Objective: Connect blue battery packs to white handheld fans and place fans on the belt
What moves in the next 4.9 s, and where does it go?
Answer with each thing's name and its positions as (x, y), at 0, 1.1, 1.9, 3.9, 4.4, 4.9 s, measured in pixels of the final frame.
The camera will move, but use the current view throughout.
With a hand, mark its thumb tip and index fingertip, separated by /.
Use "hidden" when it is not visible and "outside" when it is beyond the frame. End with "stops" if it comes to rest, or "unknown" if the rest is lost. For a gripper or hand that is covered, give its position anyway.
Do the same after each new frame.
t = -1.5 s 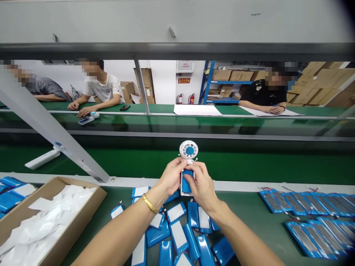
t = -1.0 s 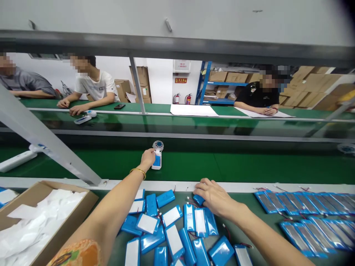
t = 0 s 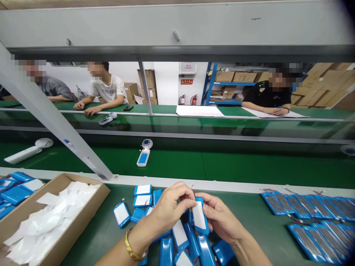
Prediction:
blue battery pack: (200, 216) (203, 214) (216, 204) (305, 238) stops
blue battery pack: (247, 254) (247, 254) (247, 254) (253, 259) (239, 231) (211, 229)
left hand: (194, 201)/(193, 204) (196, 198)/(195, 200) (203, 196)/(201, 201) unknown
right hand: (201, 206)/(191, 199) (203, 203)/(193, 197) (215, 197)/(205, 188) (245, 251)/(248, 237) (228, 223)/(226, 211) (216, 223)/(203, 205)

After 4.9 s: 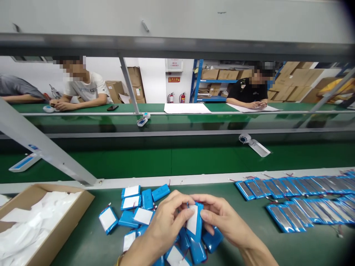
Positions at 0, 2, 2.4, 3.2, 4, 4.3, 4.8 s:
white handheld fan: (254, 144) (254, 144) (254, 144) (254, 144) (254, 144) (254, 144) (180, 143)
blue battery pack: (194, 222) (266, 221) stops
blue battery pack: (214, 240) (214, 234) (220, 227) (195, 232) (199, 194) (219, 184) (206, 161)
white backing paper: hidden hidden hidden (197, 233) (144, 211) hidden hidden
right hand: (201, 215)/(191, 199) (211, 225)/(216, 222) (220, 228)/(217, 217) (205, 225)/(192, 210) (203, 191)/(195, 185) (221, 186)/(219, 185) unknown

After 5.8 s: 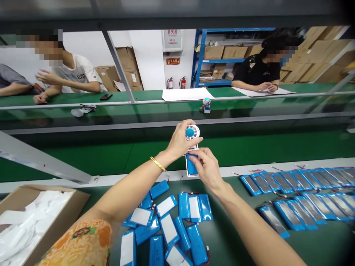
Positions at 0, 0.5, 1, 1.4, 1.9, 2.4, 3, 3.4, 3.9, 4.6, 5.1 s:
white handheld fan: (192, 149) (176, 146) (161, 153) stops
blue battery pack: (192, 164) (176, 154) outside stops
blue battery pack: (205, 208) (207, 209) (218, 186) (222, 190) (215, 189) (220, 187) (226, 187) (226, 191) stops
blue battery pack: (194, 208) (194, 208) (194, 208) (194, 208) (207, 199) (213, 188) (217, 187) (217, 187) (216, 187) (215, 189) (214, 190)
blue battery pack: (184, 205) (184, 205) (189, 207) (197, 187) hidden hidden hidden hidden hidden (203, 187) (202, 189)
blue battery pack: (159, 189) (159, 189) (159, 189) (159, 189) (159, 189) (159, 189) (159, 189) (159, 189) (159, 189) (159, 189) (175, 188)
left hand: (201, 140)/(196, 126) (180, 148)/(180, 138) (194, 221)/(196, 196) (196, 190)/(201, 180) (208, 218)/(210, 183) (224, 203)/(220, 174) (225, 204)/(219, 166) (216, 202)/(213, 168) (218, 204)/(211, 166) (208, 202)/(200, 165) (176, 191)/(175, 176)
right hand: (193, 156)/(190, 151) (210, 220)/(199, 198) (220, 183)/(217, 182) (226, 184)/(226, 188) (219, 186)/(216, 180) (219, 177)/(216, 179) (226, 175)/(224, 180) (213, 176)/(212, 177) (221, 177)/(223, 184) (203, 176)/(201, 178) (226, 175)/(230, 182)

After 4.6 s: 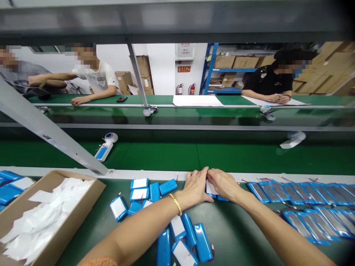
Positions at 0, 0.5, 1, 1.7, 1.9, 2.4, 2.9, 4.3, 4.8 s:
blue battery pack: (168, 187) (183, 187) (198, 187) (201, 192) (200, 191) stops
blue battery pack: (155, 192) (155, 192) (155, 192) (155, 192) (155, 192) (155, 192) (155, 192) (188, 198) (188, 195)
white backing paper: (237, 193) (241, 191) (217, 190) hidden hidden hidden (212, 196) (103, 228) (103, 228)
white backing paper: hidden hidden hidden hidden hidden (200, 190) (209, 193) (104, 208) (104, 208)
left hand: (214, 204)/(208, 167) (184, 189)/(184, 175) (192, 177)/(197, 175) (204, 201)/(200, 168) (201, 204)/(199, 167) (201, 205)/(196, 167) (200, 203)/(198, 168) (180, 195)/(191, 190) (189, 205)/(185, 174)
right hand: (211, 178)/(208, 180) (235, 176)/(238, 183) (210, 179)/(210, 181) (199, 180)/(196, 181) (196, 180)/(194, 180) (198, 180)/(197, 181) (204, 184)/(205, 189) (156, 165)/(153, 170) (184, 183)/(183, 186)

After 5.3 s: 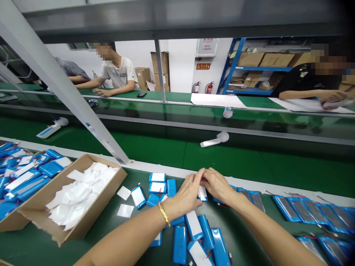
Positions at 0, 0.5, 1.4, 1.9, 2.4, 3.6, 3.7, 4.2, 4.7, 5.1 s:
white handheld fan: (215, 140) (215, 140) (215, 140) (180, 134) (184, 142) (164, 142) (157, 145) (126, 151) stops
blue battery pack: (202, 194) (199, 194) (119, 175) (208, 162) (202, 147) (162, 148) (155, 150) (126, 157) stops
blue battery pack: hidden hidden hidden hidden hidden (164, 204) (166, 205) (192, 190) (195, 189) (200, 188)
white backing paper: (125, 211) (125, 211) (125, 211) (125, 211) (125, 211) (125, 211) (125, 211) (120, 213) (120, 202) (59, 198)
left hand: (202, 205)/(203, 169) (202, 205)/(204, 168) (129, 182)/(142, 159) (181, 134)/(178, 134) (190, 139)/(187, 136) (172, 143)/(171, 141) (164, 153)/(164, 146) (127, 217)/(126, 191) (125, 206)/(122, 213) (68, 194)/(65, 187)
right hand: (201, 180)/(200, 183) (201, 180)/(200, 183) (153, 170)/(151, 161) (218, 161)/(214, 159) (207, 152)/(206, 152) (167, 205)/(166, 195) (168, 212)/(164, 199) (191, 191)/(193, 184) (197, 190)/(195, 180) (196, 185)/(200, 179)

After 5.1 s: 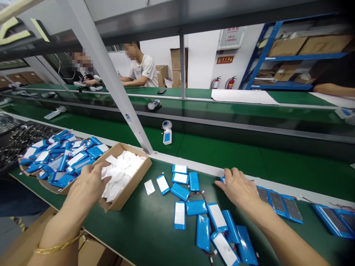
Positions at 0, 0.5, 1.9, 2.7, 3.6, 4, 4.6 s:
blue battery pack: (194, 181) (198, 179) (213, 183) (227, 187) (219, 185) stops
blue battery pack: (180, 169) (185, 172) (205, 181) hidden (209, 182) (208, 182) (205, 181)
blue battery pack: (180, 178) (185, 178) hidden (194, 176) hidden hidden hidden
left hand: (111, 171)/(107, 166) (188, 183)/(188, 165) (211, 195)/(214, 169) (230, 200)/(228, 175) (217, 196)/(218, 166) (218, 196)/(217, 167) (210, 195)/(212, 164)
right hand: (220, 179)/(223, 174) (197, 184)/(195, 172) (217, 171)/(213, 168) (231, 176)/(229, 179) (222, 176)/(221, 179) (217, 175)/(213, 176) (219, 175)/(218, 176)

